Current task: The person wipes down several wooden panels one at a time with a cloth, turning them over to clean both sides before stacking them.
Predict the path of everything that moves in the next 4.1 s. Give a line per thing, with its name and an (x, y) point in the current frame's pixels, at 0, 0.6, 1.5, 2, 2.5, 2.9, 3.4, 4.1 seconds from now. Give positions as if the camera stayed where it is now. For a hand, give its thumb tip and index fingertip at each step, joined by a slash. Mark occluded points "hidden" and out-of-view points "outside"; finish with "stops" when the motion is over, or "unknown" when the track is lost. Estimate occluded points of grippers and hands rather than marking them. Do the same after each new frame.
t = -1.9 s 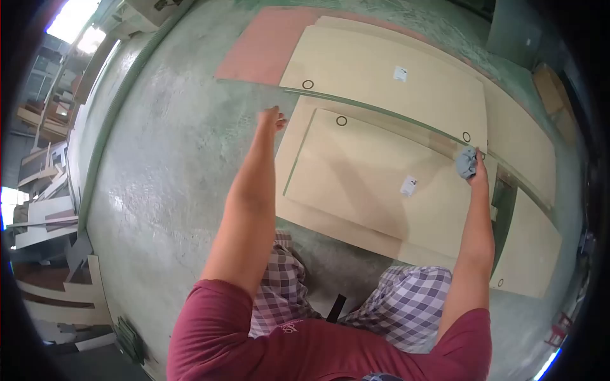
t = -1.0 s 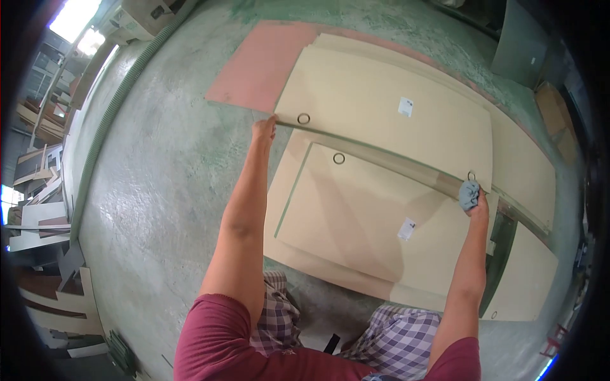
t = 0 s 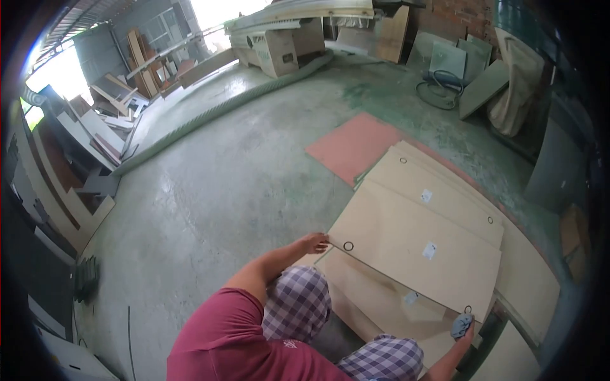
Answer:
blue-grey cloth: (461, 326) (439, 357) (430, 361) (444, 375) (370, 303) (489, 321) (490, 300) (433, 261)
beige wooden panel with label: (421, 250) (414, 276) (409, 280) (406, 290) stops
left hand: (328, 236)/(328, 237) (320, 254)/(323, 253) (319, 248)/(321, 249) (321, 256)/(322, 256) (324, 259)/(321, 260) (287, 260)/(283, 261) (355, 233)/(354, 231) (427, 265)/(429, 256)
right hand: (473, 315)/(468, 319) (456, 349)/(450, 352) (445, 355)/(441, 353) (461, 363)/(455, 366) (371, 309)/(367, 302) (484, 316)/(491, 317) (481, 304)/(485, 298) (443, 303)/(455, 298)

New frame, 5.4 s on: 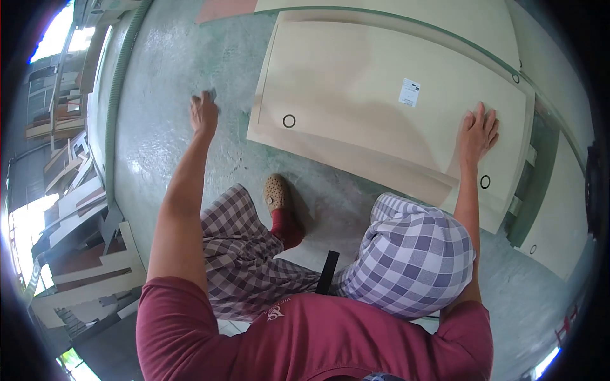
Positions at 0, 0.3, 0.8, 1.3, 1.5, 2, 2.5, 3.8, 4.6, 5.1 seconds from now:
blue-grey cloth: (208, 96) (290, 116) (372, 132) (538, 185) (444, 135) (385, 123) (318, 52) (306, 62) (484, 88) (446, 52)
beige wooden panel with label: (429, 11) (429, 11) (429, 11) (429, 11) (429, 11) (429, 11) (429, 11) (429, 11) (429, 11) outside
left hand: (211, 104)/(209, 95) (293, 126)/(285, 115) (330, 121)/(326, 119) (342, 125)/(329, 126) (336, 124)/(324, 124) (249, 72)/(242, 73) (230, 84)/(227, 87) (240, 64)/(238, 65) (275, 40)/(272, 44) (269, 13)/(278, 23)
right hand: (471, 114)/(482, 103) (470, 115)/(483, 104) (373, 146)/(373, 127) (532, 182)/(545, 174) (425, 153)/(430, 135) (384, 145)/(373, 131) (308, 68)/(303, 57) (314, 74)/(300, 54) (480, 92)/(494, 88) (464, 34)/(449, 32)

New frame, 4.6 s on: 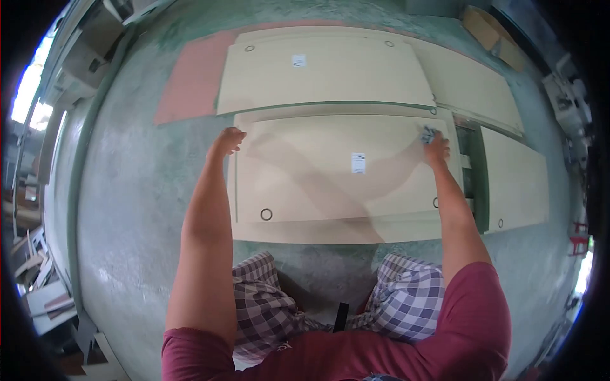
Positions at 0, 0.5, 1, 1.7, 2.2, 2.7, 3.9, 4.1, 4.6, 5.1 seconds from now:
blue-grey cloth: (430, 136) (394, 117) (395, 110) (406, 157) (454, 146) (456, 119) (454, 169) (454, 167) (443, 130) (461, 125)
beige wooden panel with label: (322, 66) (331, 62) (327, 59) (337, 86) (343, 98) (343, 97) (356, 171) (355, 169) (362, 166) (363, 167)
left hand: (247, 133)/(243, 137) (238, 104)/(244, 114) (220, 108)/(228, 121) (215, 104)/(217, 116) (234, 107)/(228, 117) (220, 107)/(220, 118) (256, 193)/(251, 205) (259, 191)/(252, 203) stops
right hand: (427, 142)/(438, 133) (407, 96)/(394, 98) (403, 93)/(392, 91) (413, 138)/(402, 138) (450, 123)/(445, 133) (455, 96)/(450, 100) (452, 147)/(454, 157) (452, 145)/(455, 158) (447, 113)/(451, 111) (461, 129)/(466, 121)

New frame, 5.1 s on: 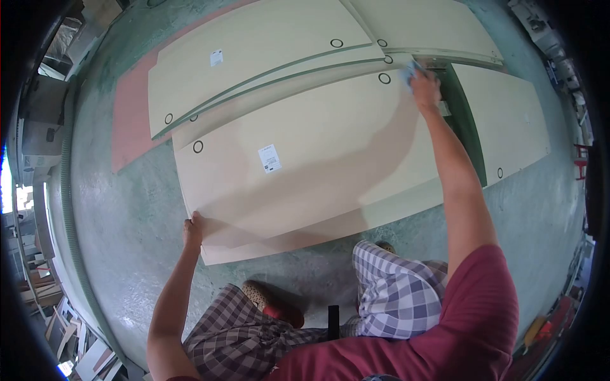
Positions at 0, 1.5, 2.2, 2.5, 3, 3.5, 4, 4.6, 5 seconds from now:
blue-grey cloth: (412, 73) (294, 82) (265, 157) (149, 167) (195, 194) (251, 215) (449, 141) (349, 103) (359, 81)
beige wooden panel with label: (303, 153) (280, 145) stops
left hand: (195, 212)/(194, 223) (148, 197)/(143, 201) (259, 168)/(263, 154) (150, 167)/(147, 164) (200, 210)/(195, 201) (226, 193)/(229, 189) (221, 211)/(202, 187) (215, 212)/(199, 185) (191, 259)/(200, 250)
right hand: (413, 78)/(417, 68) (298, 87)/(298, 72) (291, 176)/(284, 165) (306, 164)/(296, 158) (294, 169)/(282, 166) (248, 215)/(234, 186) (449, 147)/(446, 131) (351, 136)/(340, 123) (365, 99)/(361, 93)

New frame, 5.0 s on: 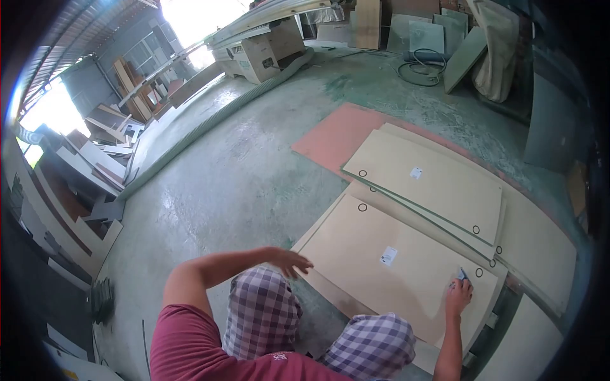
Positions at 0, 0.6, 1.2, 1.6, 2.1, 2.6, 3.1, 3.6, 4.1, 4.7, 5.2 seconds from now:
blue-grey cloth: (462, 275) (482, 269) (488, 253) (490, 260) (484, 298) (478, 308) (486, 277) (470, 294) (455, 311) (482, 278) (331, 192)
beige wooden panel with label: (430, 181) (430, 181) (425, 172) (425, 177) (420, 208) (412, 223) (410, 225) (394, 240) (381, 259) (385, 259) (388, 266)
left hand: (312, 265)/(312, 266) (324, 243)/(328, 251) (340, 150)/(337, 158) (340, 160)/(335, 167) (333, 184)/(326, 193) (322, 200)/(316, 207) (335, 171)/(333, 176) (315, 184)/(314, 188) (305, 202)/(304, 205) (306, 206)/(302, 207) (299, 201)/(305, 211)
right hand: (455, 287)/(457, 282) (494, 254)/(486, 255) (496, 233)/(496, 243) (497, 237)/(498, 251) (490, 276)/(491, 291) (485, 285)/(484, 300) (492, 252)/(497, 263) (478, 268)/(479, 285) (466, 287)/(464, 302) (498, 252)/(502, 253) (314, 207)/(318, 194)

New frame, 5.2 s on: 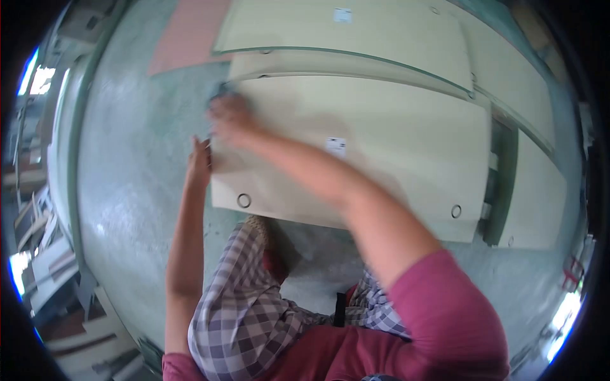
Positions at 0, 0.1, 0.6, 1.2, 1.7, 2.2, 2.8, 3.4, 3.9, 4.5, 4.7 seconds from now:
blue-grey cloth: (227, 98) (217, 107) (513, 146) (464, 197) (400, 183) (289, 186) (235, 167) (290, 220) (405, 100) (411, 53) (429, 56)
left hand: (195, 136)/(212, 140) (194, 136)/(213, 141) (195, 128)/(192, 120) (311, 286)/(316, 269) (311, 284)/(318, 271) (309, 280)/(312, 268) (320, 275)/(316, 274) (326, 272)/(332, 260) (314, 175)/(302, 145) (328, 130)/(323, 101) (348, 96)/(346, 68)
right hand: (216, 131)/(211, 112) (219, 128)/(211, 112) (513, 149)/(523, 140) (461, 215)/(468, 202) (404, 206)/(401, 196) (316, 195)/(306, 184) (250, 174)/(246, 174) (316, 223)/(307, 224) (410, 123)/(408, 113) (422, 73)/(417, 57) (439, 74)/(437, 61)

